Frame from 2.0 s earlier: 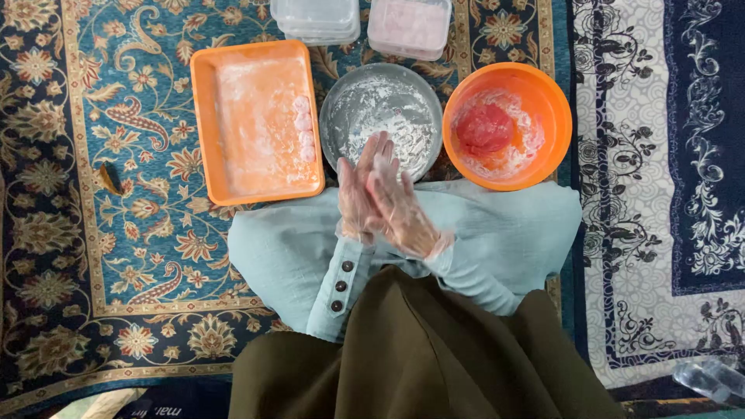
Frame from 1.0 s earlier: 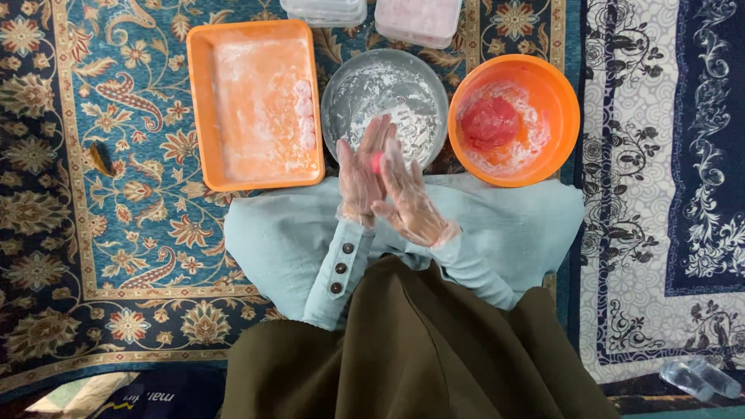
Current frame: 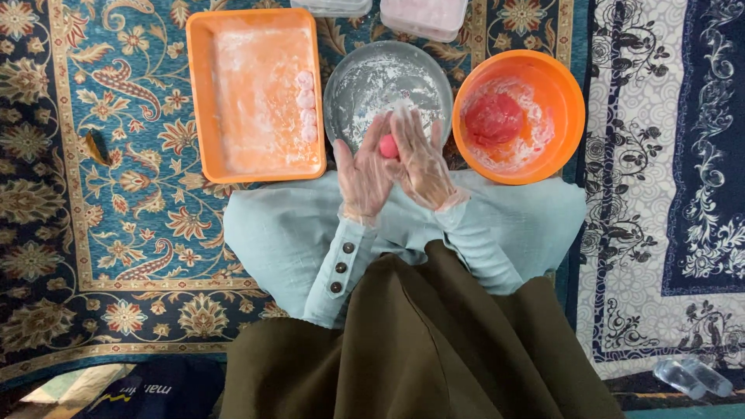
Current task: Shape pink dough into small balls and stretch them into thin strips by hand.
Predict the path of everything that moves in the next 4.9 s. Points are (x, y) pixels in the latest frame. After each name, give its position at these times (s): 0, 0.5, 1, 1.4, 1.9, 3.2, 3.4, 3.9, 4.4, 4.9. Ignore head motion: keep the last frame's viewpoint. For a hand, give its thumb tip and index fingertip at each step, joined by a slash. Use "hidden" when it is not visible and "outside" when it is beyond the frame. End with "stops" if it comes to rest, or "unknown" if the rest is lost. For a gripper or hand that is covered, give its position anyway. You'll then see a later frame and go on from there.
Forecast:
small pink dough ball: (389, 147) (387, 143) (385, 139) (370, 161) (385, 158) (390, 143) (390, 141) (387, 143) (383, 145) (380, 147)
left hand: (336, 142)/(383, 115) (340, 139)/(384, 109) (331, 140)/(384, 108) (328, 137)/(377, 107) (332, 149)/(369, 131) (282, 157)/(321, 139) stops
right hand: (385, 169)/(394, 119) (348, 161)/(375, 129) (379, 164)/(391, 112) (378, 208)/(381, 159) (389, 152)/(392, 136) (375, 141)/(366, 133) (397, 148)/(389, 144) (373, 151)/(373, 141) (398, 141)/(396, 125) (376, 151)/(375, 142)

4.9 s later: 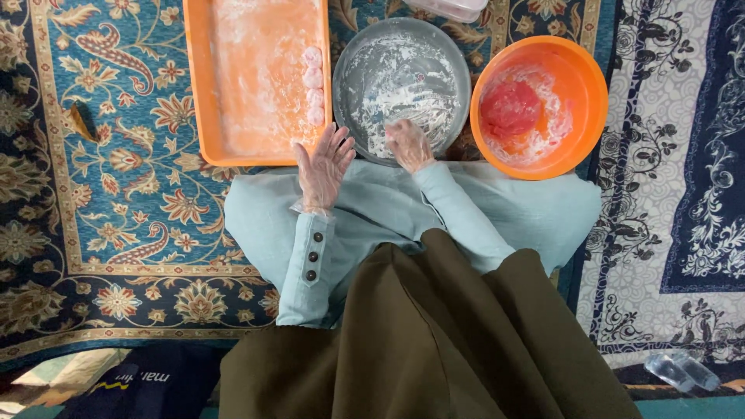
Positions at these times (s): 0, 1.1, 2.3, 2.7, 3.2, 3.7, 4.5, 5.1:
small pink dough ball: (390, 135) (401, 141) (406, 131) (409, 131) (413, 130) (410, 130) stops
left hand: (293, 146)/(333, 127) (293, 145)/(332, 126) (292, 144)/(331, 125) (292, 145)/(331, 125) (293, 145)/(332, 125) (293, 145)/(332, 126) (294, 146)/(334, 127) (416, 140)/(405, 116)
right hand: (386, 139)/(385, 130) (398, 146)/(401, 137) (411, 130)/(413, 127) (397, 140)/(393, 119) (415, 129)/(417, 123) (408, 130)/(410, 129) (409, 130)/(409, 133) (440, 134)/(434, 124)

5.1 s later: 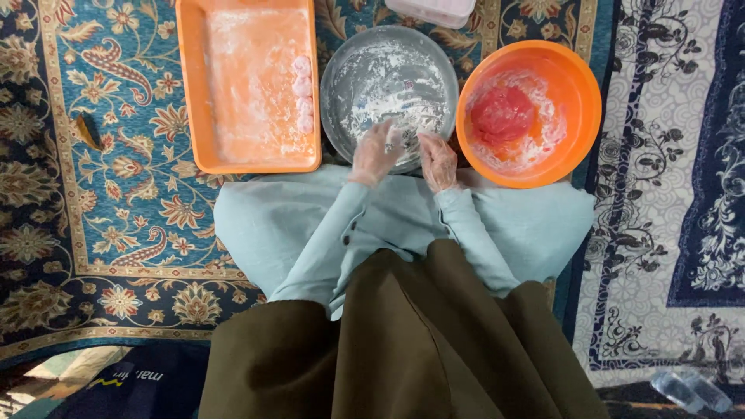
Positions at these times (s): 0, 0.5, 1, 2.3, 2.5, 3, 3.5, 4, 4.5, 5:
small pink dough ball: (393, 137) (348, 140) (303, 143) (310, 138) stops
large pink dough lump: (503, 114) (503, 114) (503, 114) (503, 114) (514, 118) (507, 120) (508, 125) (520, 122) (512, 118) (512, 118)
left hand: (404, 148)/(394, 125) (383, 137)/(381, 133) (308, 144)/(300, 135) (435, 142)/(425, 130) (476, 142)/(459, 145) (469, 142)/(451, 128) (476, 140)/(459, 127) (478, 140)/(464, 131) (470, 133)/(450, 119) (472, 134)/(457, 122)
right hand: (423, 143)/(417, 133) (425, 148)/(418, 138) (416, 149)/(410, 143) (521, 100)/(523, 94) (514, 101)/(521, 91) (495, 112)/(496, 108) (506, 141)/(499, 135) (519, 116)/(543, 115) (495, 114)/(504, 112) (497, 143)/(497, 122)

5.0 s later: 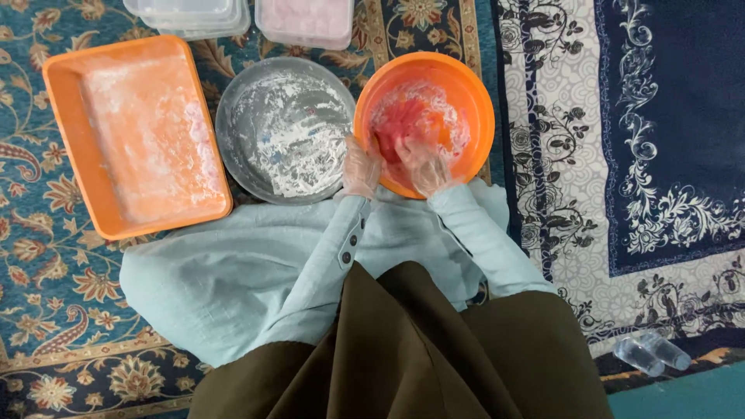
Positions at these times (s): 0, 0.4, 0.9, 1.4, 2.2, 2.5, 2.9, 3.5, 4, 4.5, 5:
right hand: (397, 154)/(390, 133) (384, 150)/(376, 133) (412, 106)/(416, 93) (394, 154)/(400, 127) (395, 134)/(405, 100) (394, 146)/(390, 125) (388, 148)/(392, 133) (403, 104)/(410, 101) (400, 114)/(403, 113) (382, 137)/(379, 123) (385, 124)/(377, 127)

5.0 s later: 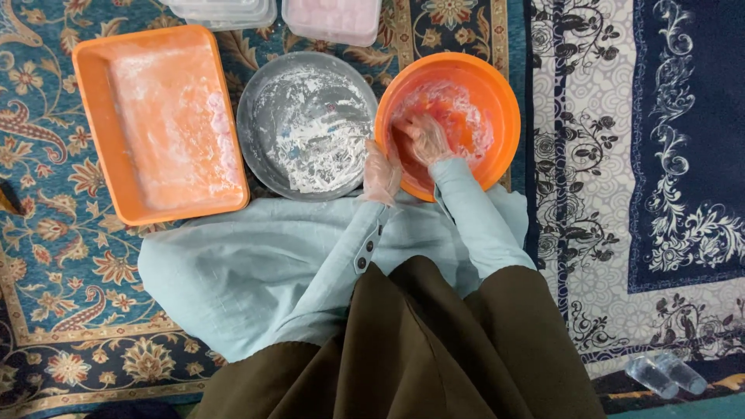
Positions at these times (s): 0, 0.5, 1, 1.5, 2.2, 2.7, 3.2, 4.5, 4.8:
large pink dough lump: (413, 133) (415, 132) (418, 130) (420, 131) (425, 127) (421, 126) (414, 134) (418, 155) (418, 155)
right hand: (406, 125)/(397, 127) (401, 128)/(400, 129) (411, 120)/(404, 117) (417, 128)/(421, 112) (423, 124)/(441, 110) (409, 158)/(409, 134) (472, 108)/(444, 102) (488, 291)/(497, 300) (492, 292)/(495, 304)

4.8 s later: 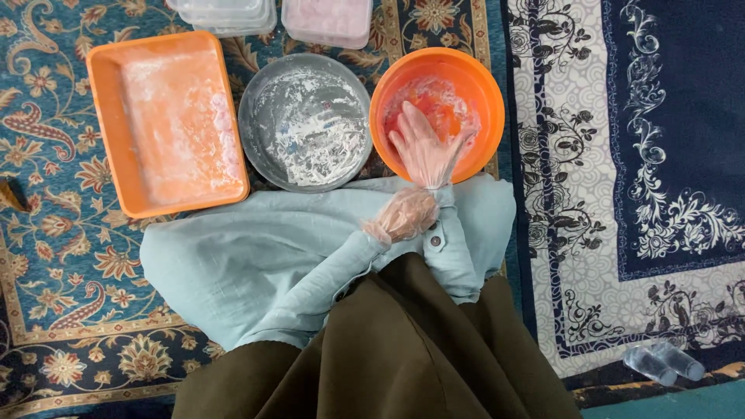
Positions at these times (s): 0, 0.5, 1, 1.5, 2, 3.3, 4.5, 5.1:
left hand: (451, 200)/(438, 194) (437, 197)/(431, 176) (430, 181)/(427, 168) (417, 164)/(404, 159) (444, 156)/(444, 129) (421, 151)/(393, 103) (325, 117)/(337, 112) (389, 143)/(376, 145)
right hand: (486, 285)/(489, 295) (484, 283)/(490, 295) (462, 271)/(473, 271) (377, 143)/(403, 103) (373, 150)/(392, 111) (349, 206)/(341, 199) (369, 197)/(386, 190) (398, 128)/(422, 100)

